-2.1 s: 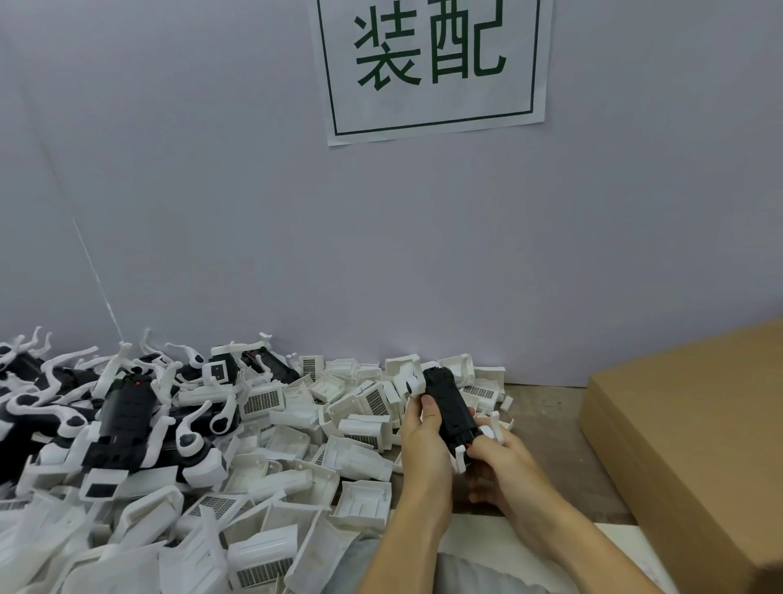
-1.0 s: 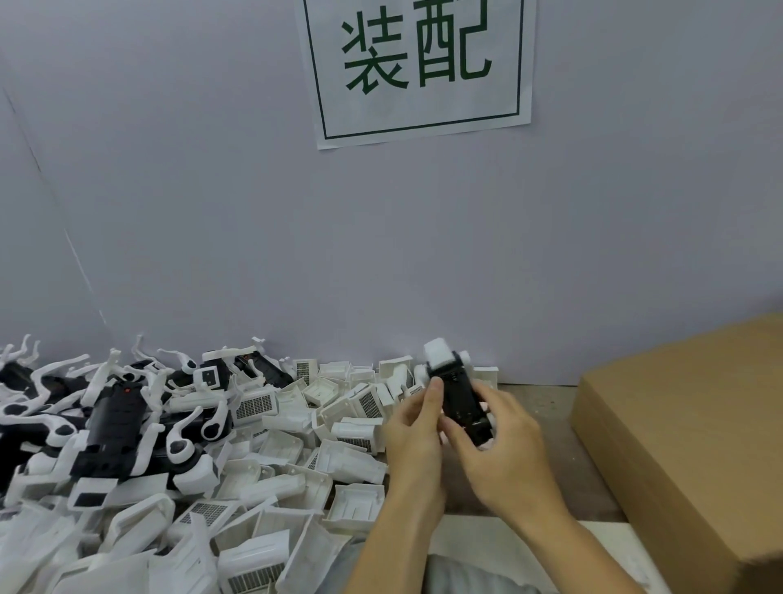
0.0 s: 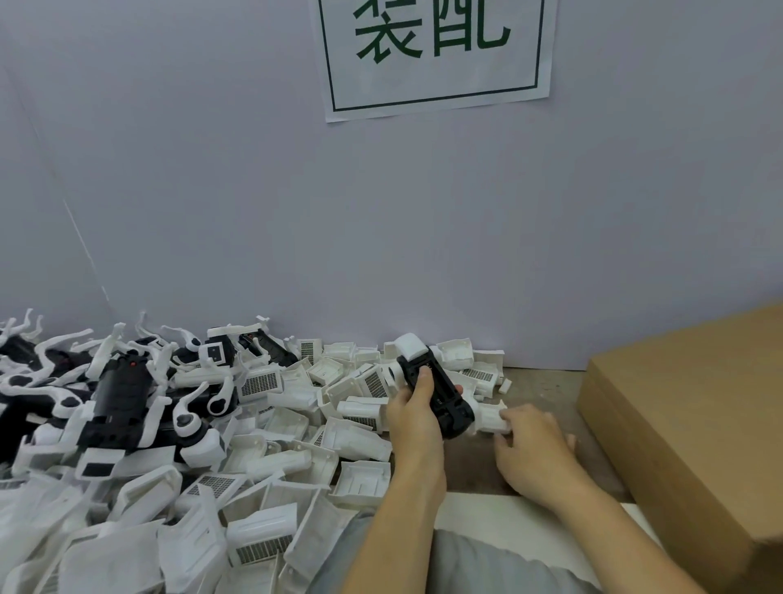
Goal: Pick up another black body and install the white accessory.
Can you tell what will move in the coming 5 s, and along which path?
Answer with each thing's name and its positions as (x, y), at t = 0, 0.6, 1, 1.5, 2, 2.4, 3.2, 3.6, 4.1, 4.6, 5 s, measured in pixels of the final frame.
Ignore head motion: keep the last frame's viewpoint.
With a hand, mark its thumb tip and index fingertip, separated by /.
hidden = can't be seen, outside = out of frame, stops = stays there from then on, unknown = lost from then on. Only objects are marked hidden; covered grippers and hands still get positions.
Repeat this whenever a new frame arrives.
black and white toy robot dog: (436, 391) (456, 399) (494, 418) (482, 413) (480, 403) (472, 395) (461, 381) (475, 388) (476, 390) (483, 403) (485, 408)
white cover with grid panel: (491, 419) (513, 374) (490, 393) (483, 402) (482, 402) (475, 394) (483, 394) (491, 386) (490, 390) (485, 402) (486, 406)
left hand: (428, 371)/(441, 373) (443, 366)/(459, 371) (483, 374)/(508, 381) (478, 377)/(488, 373) (473, 378)/(487, 372) (477, 383)/(479, 370) (464, 373)/(484, 373) (472, 371)/(490, 371) (471, 375)/(491, 376) (476, 375)/(495, 374) (462, 378)/(487, 396)
right hand: (497, 433)/(494, 427) (509, 373)/(498, 371) (486, 387)/(502, 357) (486, 398)/(495, 382) (486, 395)/(466, 392) (479, 391)/(460, 381) (462, 386)/(466, 401) (474, 378)/(470, 384) (470, 380)/(475, 403) (482, 373)/(462, 387) (479, 377)/(468, 388)

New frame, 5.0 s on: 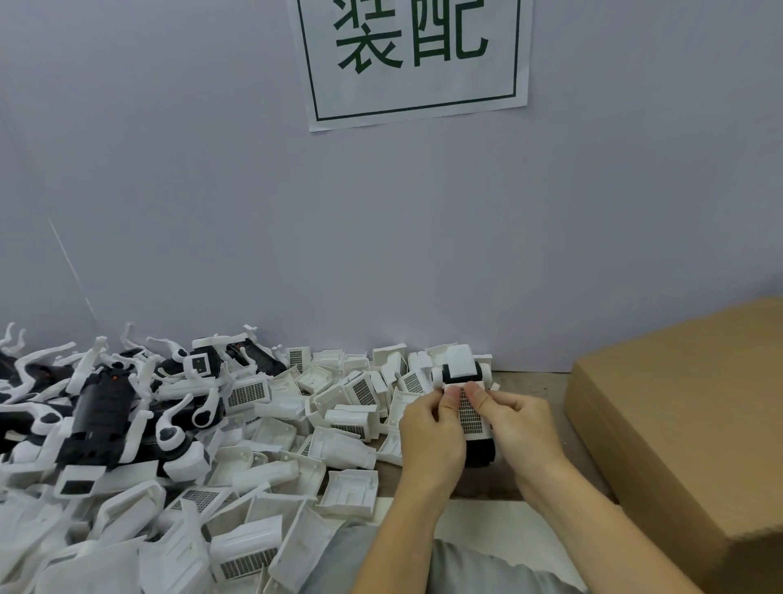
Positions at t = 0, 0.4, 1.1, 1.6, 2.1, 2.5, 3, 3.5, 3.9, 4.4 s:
black and white toy robot dog: (471, 413) (470, 405) (479, 393) (466, 385) (492, 397) (476, 396) (468, 386) (473, 395) (507, 397) (488, 380)
white cover with grid panel: (471, 412) (469, 398) (476, 385) (463, 375) (493, 379) (488, 379) (482, 379) (477, 379) (484, 373) (493, 366)
left hand: (448, 383)/(473, 401) (467, 391)/(482, 394) (477, 392)/(488, 397) (436, 381)/(470, 385) (437, 363)/(442, 345) (425, 363)/(446, 376) (419, 363)/(435, 375) (439, 365)/(442, 360) (526, 384)/(512, 355) (442, 355)/(460, 356)
right hand: (465, 382)/(453, 394) (475, 386)/(459, 395) (481, 379)/(470, 379) (449, 403)/(462, 375) (517, 377)/(498, 390) (522, 375)/(494, 383) (513, 375)/(484, 376) (496, 378)/(476, 384) (508, 373)/(469, 383) (523, 366)/(502, 369)

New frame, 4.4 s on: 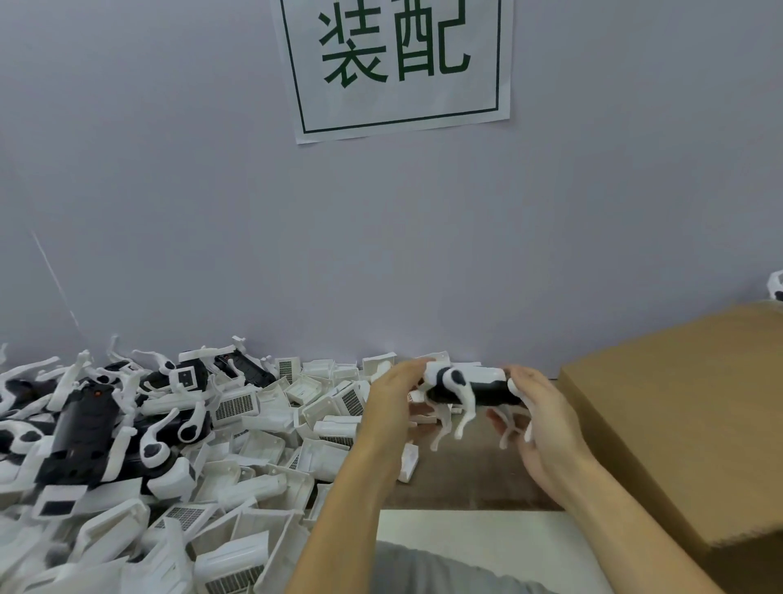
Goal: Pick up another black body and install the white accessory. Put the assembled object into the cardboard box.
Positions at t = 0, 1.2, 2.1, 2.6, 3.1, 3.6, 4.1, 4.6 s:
black and white toy robot dog: (475, 389) outside hidden hidden hidden hidden hidden hidden
black and white toy robot dog: (246, 370) (246, 370) hidden hidden hidden (443, 458) (466, 418) (486, 425)
left hand: (429, 365)/(447, 366) (436, 379)/(447, 391) unknown
right hand: (509, 375)/(489, 377) outside unknown

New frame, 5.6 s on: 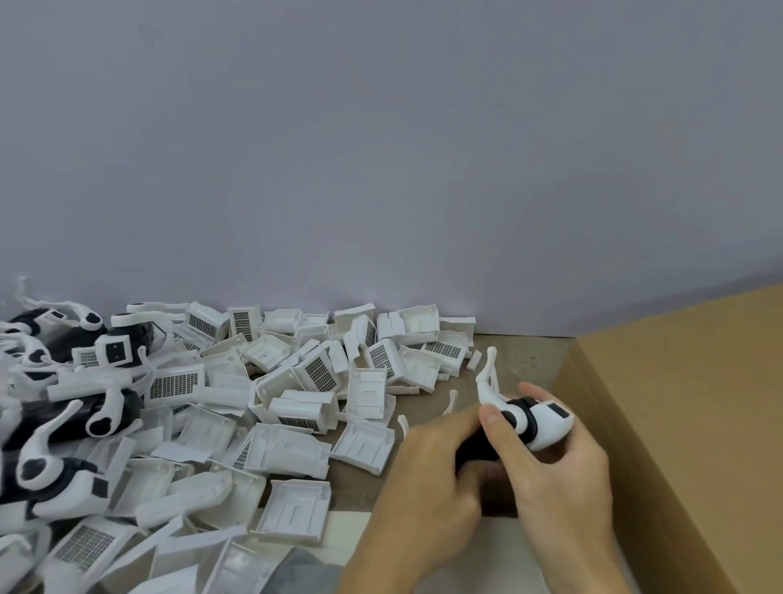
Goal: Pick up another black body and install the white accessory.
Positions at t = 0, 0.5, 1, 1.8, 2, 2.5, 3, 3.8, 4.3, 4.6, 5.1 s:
black and white toy robot dog: (508, 431) (482, 400) (382, 395) (429, 398) (429, 403) (429, 402) (428, 404) (429, 402) (428, 406) (423, 404) (402, 399)
left hand: (474, 454)/(516, 400) (472, 430)/(486, 388) (400, 376)/(406, 383) (426, 378)/(447, 389) (426, 381)/(447, 388) (431, 381)/(444, 398) (433, 382)/(446, 392) (432, 385)/(445, 391) (430, 385)/(442, 396) (409, 384)/(441, 412) (448, 390)/(426, 395)
right hand: (486, 417)/(511, 382) (486, 422)/(511, 362) (508, 415)/(466, 407) (440, 443)/(416, 432) (434, 458)/(413, 420) (439, 463)/(414, 417) (433, 466)/(414, 407) (434, 457)/(412, 409) (439, 471)/(407, 426) (436, 455)/(413, 416) (464, 438)/(461, 390)

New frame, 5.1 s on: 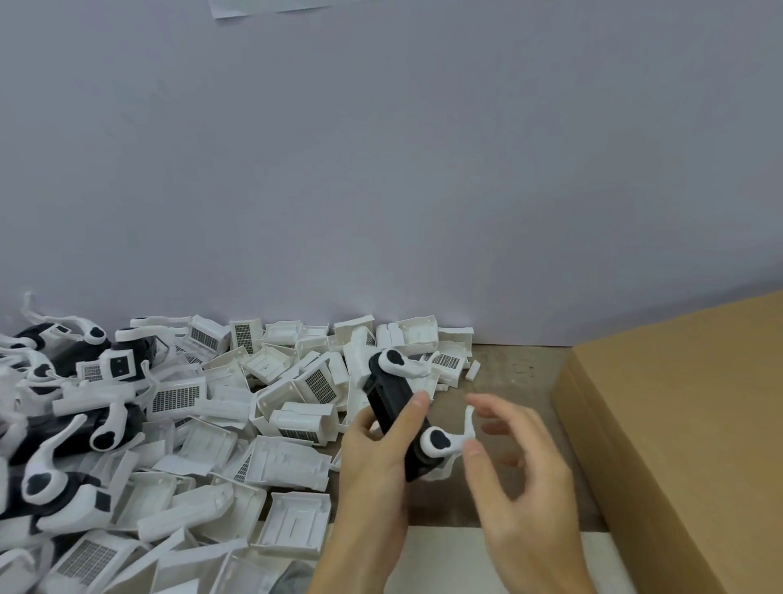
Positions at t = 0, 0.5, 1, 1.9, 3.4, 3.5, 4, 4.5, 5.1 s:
black and white toy robot dog: (400, 410) (427, 401) (323, 370) (438, 412) (471, 432) (471, 433) (457, 416) (470, 415) (465, 414)
white cover with grid panel: (346, 456) (346, 456) (346, 456) (468, 467) (470, 434) (471, 435) (459, 412) (471, 408) (466, 405)
left hand: (444, 401)/(424, 406) (425, 390)/(437, 389) (305, 356)/(342, 351) (438, 396)/(456, 404) (472, 391)/(496, 408) (465, 390)/(494, 415) (465, 387)/(478, 394) (470, 409)/(482, 392) (462, 411)/(475, 395)
right hand: (461, 448)/(457, 401) (460, 427)/(441, 394) (361, 537)/(353, 472) (483, 445)/(459, 398) (489, 408)/(451, 407) (489, 408)/(454, 412) (470, 415)/(445, 401) (488, 409)/(461, 406) (468, 415)/(456, 402)

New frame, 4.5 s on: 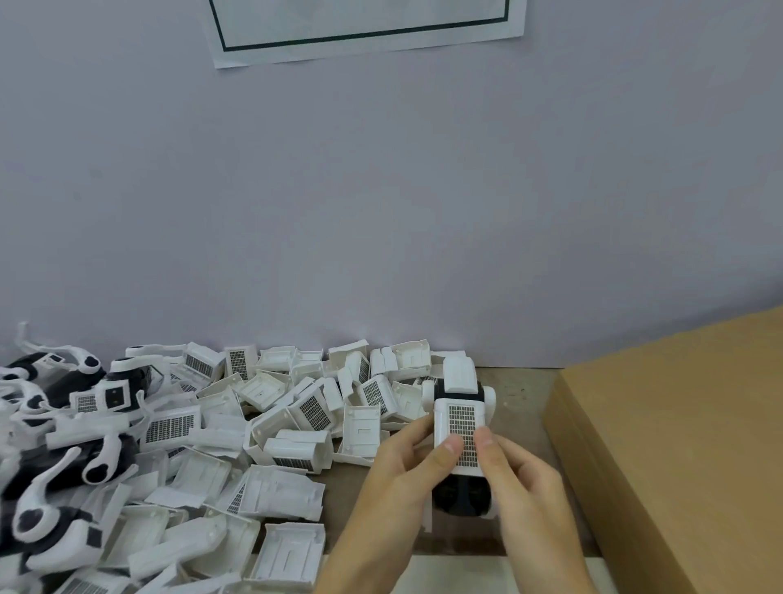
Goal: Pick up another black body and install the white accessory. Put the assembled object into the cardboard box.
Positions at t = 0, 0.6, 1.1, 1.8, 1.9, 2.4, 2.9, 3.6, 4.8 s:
black and white toy robot dog: (461, 441) (457, 439) (443, 432) (467, 428) (466, 429) (443, 479) outside hidden hidden
white cover with grid panel: (460, 435) (455, 431) (442, 427) (486, 410) (485, 413) (474, 473) hidden hidden hidden
black and white toy robot dog: (126, 388) (126, 388) (126, 388) (126, 388) (126, 388) (126, 388) (126, 388) hidden (351, 435)
left hand: (461, 435)/(473, 417) (453, 437)/(466, 421) (457, 417)/(456, 411) (430, 418)/(418, 371) (435, 424)/(422, 374) (407, 434)/(414, 399) (410, 422)/(431, 428) (185, 387)/(184, 366) (321, 447)/(303, 399)
right hand: (478, 435)/(452, 433) (459, 441)/(448, 428) (448, 441)/(453, 420) (516, 430)/(487, 417) (513, 433)/(477, 420) (466, 515)/(447, 497) outside (460, 551)/(436, 535) (457, 457)/(424, 470)

